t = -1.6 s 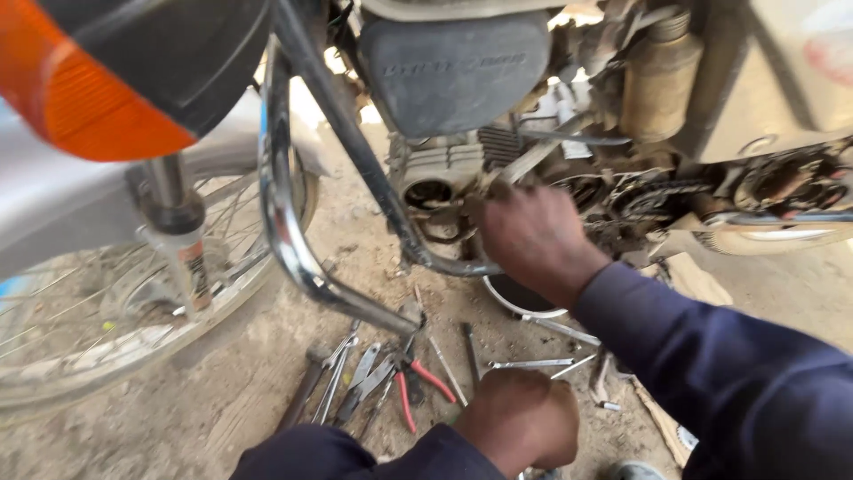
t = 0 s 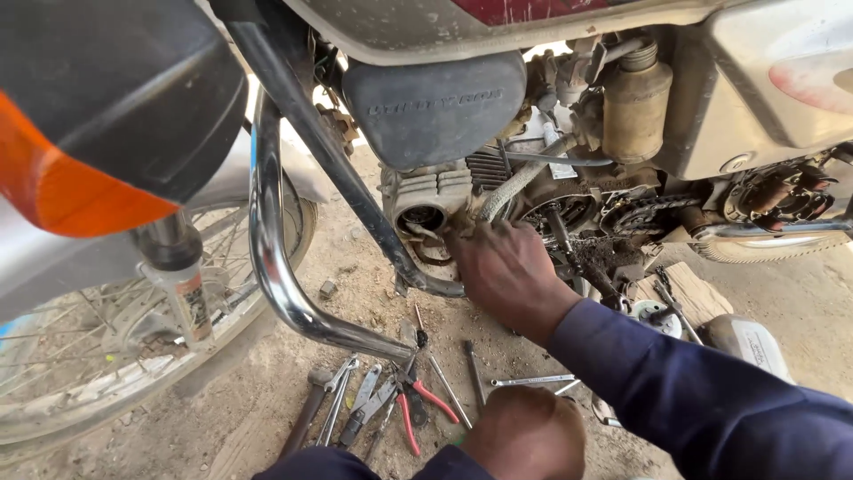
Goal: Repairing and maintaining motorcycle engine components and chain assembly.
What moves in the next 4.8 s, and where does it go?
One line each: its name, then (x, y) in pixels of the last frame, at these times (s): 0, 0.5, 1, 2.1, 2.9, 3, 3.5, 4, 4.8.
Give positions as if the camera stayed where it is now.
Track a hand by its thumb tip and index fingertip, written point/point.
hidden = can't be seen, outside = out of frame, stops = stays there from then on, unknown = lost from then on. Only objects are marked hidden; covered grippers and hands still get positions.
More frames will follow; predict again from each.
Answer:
white toothbrush: (433, 235) (433, 233) (480, 238) (657, 155) (670, 149) (678, 148) (822, 126) (814, 111) (740, 145)
small dirty plastic bottle: (636, 107) (636, 107) (636, 107) (636, 107) (636, 107) (636, 107) (627, 79) (627, 72) (605, 138)
right hand: (458, 248)/(446, 231) (460, 247)/(459, 249) (517, 277)/(532, 267) (663, 166)/(710, 116) (673, 161)/(707, 118) (680, 158)/(712, 125) (775, 114)/(792, 130) (773, 101)/(788, 117) (706, 156)/(709, 147)

